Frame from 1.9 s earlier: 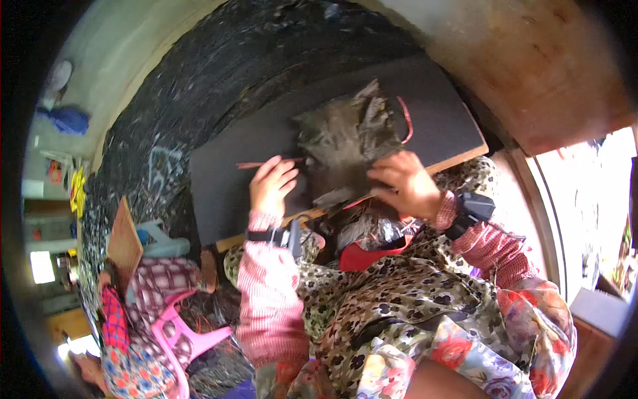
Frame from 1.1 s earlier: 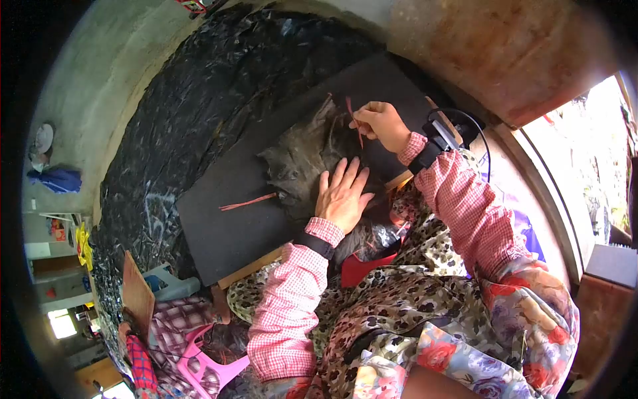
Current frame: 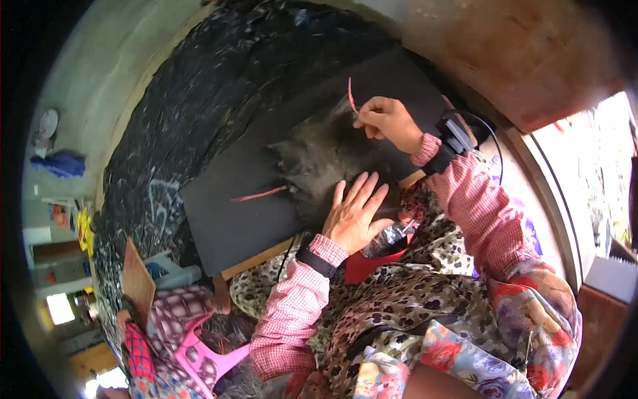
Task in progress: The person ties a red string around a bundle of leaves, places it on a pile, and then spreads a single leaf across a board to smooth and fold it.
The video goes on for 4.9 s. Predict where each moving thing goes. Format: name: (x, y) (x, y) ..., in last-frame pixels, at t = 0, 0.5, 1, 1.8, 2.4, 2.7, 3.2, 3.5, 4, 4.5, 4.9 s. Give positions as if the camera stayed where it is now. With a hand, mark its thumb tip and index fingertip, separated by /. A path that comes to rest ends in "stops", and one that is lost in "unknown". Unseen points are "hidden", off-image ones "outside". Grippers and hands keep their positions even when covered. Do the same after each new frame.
bundle of dark green leaves: (325, 163) (289, 187) stops
red string: (356, 112) (361, 108) (382, 98) (311, 150) (341, 109) (289, 186) (262, 199) (365, 133) (274, 190) (272, 178) (279, 187)
left hand: (383, 219)/(384, 186) (273, 193)/(271, 192) (276, 193)/(272, 185) (270, 194)/(273, 190) (270, 203)/(273, 198) (297, 201)/(300, 197) (266, 198)/(269, 192) (261, 202)/(266, 197) (269, 185)/(274, 175) (285, 189)/(288, 180) (274, 182)/(284, 184)
right hand: (363, 115)/(359, 114) (373, 112)/(369, 111) (389, 102)/(384, 103) (322, 151)/(323, 146) (350, 111)/(349, 112) (296, 187)/(292, 181) (335, 124)/(323, 125) (393, 84)/(376, 73) (287, 196)/(288, 193) (275, 188)/(283, 190) (285, 185)/(283, 179)

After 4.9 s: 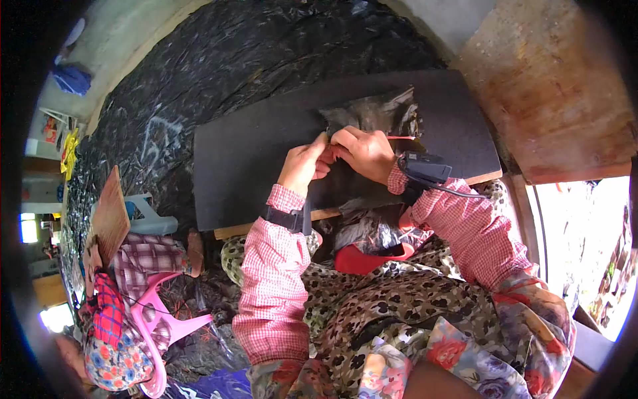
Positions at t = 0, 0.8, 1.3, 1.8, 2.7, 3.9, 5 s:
red string: (336, 150) (350, 150) (349, 151) (344, 149) (338, 146) (338, 150) (342, 153)
left hand: (323, 145)/(331, 151) (324, 133)/(330, 133) (322, 138)/(327, 139) (347, 147)/(352, 144) (329, 144)/(335, 140) (329, 155)/(328, 154) (339, 156)/(337, 152)
right hand: (337, 150)/(338, 144) (369, 153)/(371, 148) (367, 151)/(368, 146) (353, 151)/(353, 144) (345, 150)/(345, 144) (342, 151)/(342, 146) (348, 155)/(346, 150)

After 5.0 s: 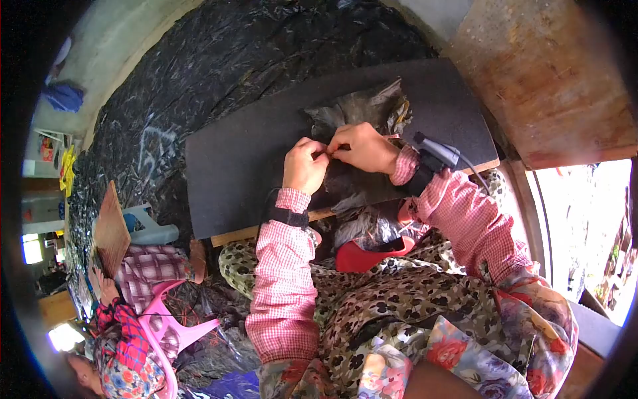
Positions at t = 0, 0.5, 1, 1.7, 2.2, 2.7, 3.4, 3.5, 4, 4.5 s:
bundle of dark green leaves: (359, 144) (359, 144) (359, 144) (387, 142) (399, 141) (405, 143) (396, 143) (393, 142) (408, 135) (397, 135)
red string: (330, 152) (331, 149) (331, 145) (368, 144) (368, 144) (369, 144) (382, 143) stops
left hand: (326, 156)/(325, 151) (325, 151)/(323, 149) (324, 146)/(326, 143) (344, 175)/(343, 150) (378, 193)/(371, 167) (338, 146)/(334, 143) (351, 141)/(337, 117) (345, 142)/(325, 123) (387, 182)/(380, 158) (390, 167)/(384, 142)
right hand: (335, 154)/(332, 149) (338, 151)/(337, 142) (338, 148)/(340, 143) (407, 155)/(404, 138) (403, 134)/(411, 132) (398, 143)/(400, 139) (387, 139)/(395, 115) (389, 138)/(397, 116) (400, 143)/(411, 138) (396, 131)/(403, 130)

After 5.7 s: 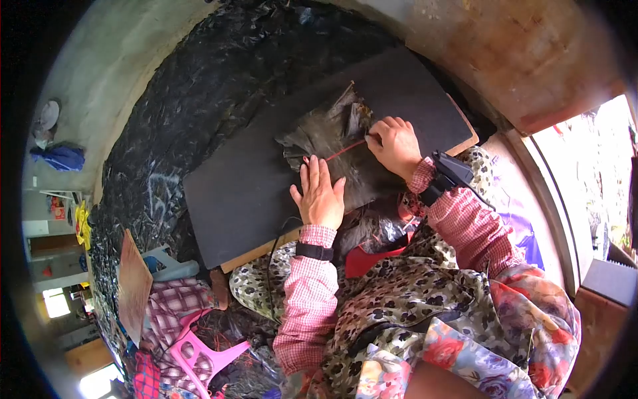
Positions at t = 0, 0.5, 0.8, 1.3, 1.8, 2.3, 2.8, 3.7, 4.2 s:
left hand: (339, 180)/(320, 161) (298, 168)/(293, 161) (292, 140)/(286, 144) (307, 158)/(301, 134) (339, 232)/(330, 205) (293, 190)/(288, 188) (343, 224)/(339, 202) (351, 235)/(344, 214) (352, 237)/(346, 217)
right hand: (372, 141)/(376, 138) (355, 122)/(353, 115) (344, 98)/(356, 88) (342, 137)/(335, 115) (366, 187)/(357, 171) (390, 176)/(387, 166) (384, 200)/(378, 189) (366, 119)/(364, 113) (331, 125)/(327, 111)

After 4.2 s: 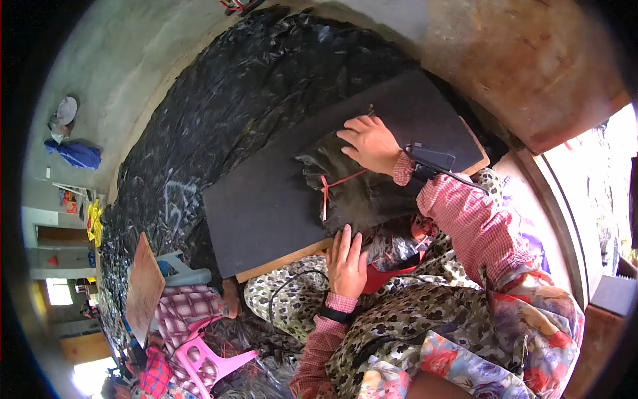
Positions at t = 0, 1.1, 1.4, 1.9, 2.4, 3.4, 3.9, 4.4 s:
left hand: (365, 254)/(359, 235) (335, 168)/(319, 146) (330, 167)/(314, 148) (323, 170)/(313, 154) (332, 176)/(321, 160) (345, 181)/(331, 163) (346, 185)/(332, 165) (342, 183)/(326, 162)
right hand: (348, 147)/(344, 134) (349, 146)/(357, 121) (363, 133)/(371, 117) (375, 110)/(372, 107) (361, 109)/(371, 111) (381, 140)/(388, 138) (373, 111)/(377, 108) (370, 115)/(373, 103)

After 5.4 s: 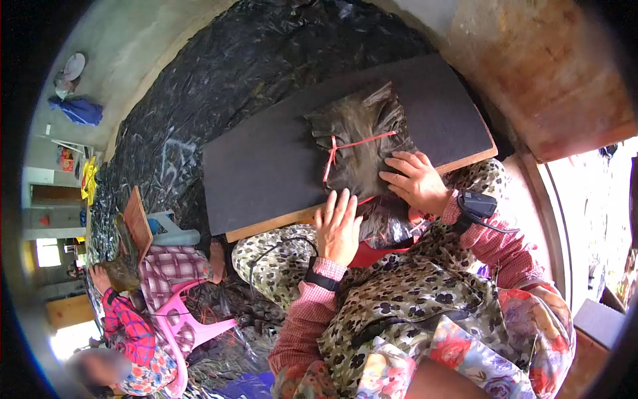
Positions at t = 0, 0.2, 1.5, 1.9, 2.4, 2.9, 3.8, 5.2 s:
bundle of dark green leaves: (359, 145) (361, 144) (361, 145) (363, 145) (364, 139) (358, 138) (255, 397) (336, 339)
red string: (359, 143) (359, 143) (359, 143) (359, 143) (360, 135) (354, 136) (243, 392) (339, 344)
left hand: (358, 219)/(353, 197) (358, 221)/(352, 201) (337, 203)/(331, 199) (361, 202)/(367, 197) (350, 181)/(350, 176) (357, 157)/(366, 159) outside (358, 369)/(354, 367)
right hand: (395, 188)/(385, 174) (399, 187)/(390, 175) (391, 185)/(383, 192) (389, 184)/(385, 192) (397, 170)/(389, 180) (390, 182)/(380, 191) (376, 237)/(374, 238) (375, 214)/(378, 217)

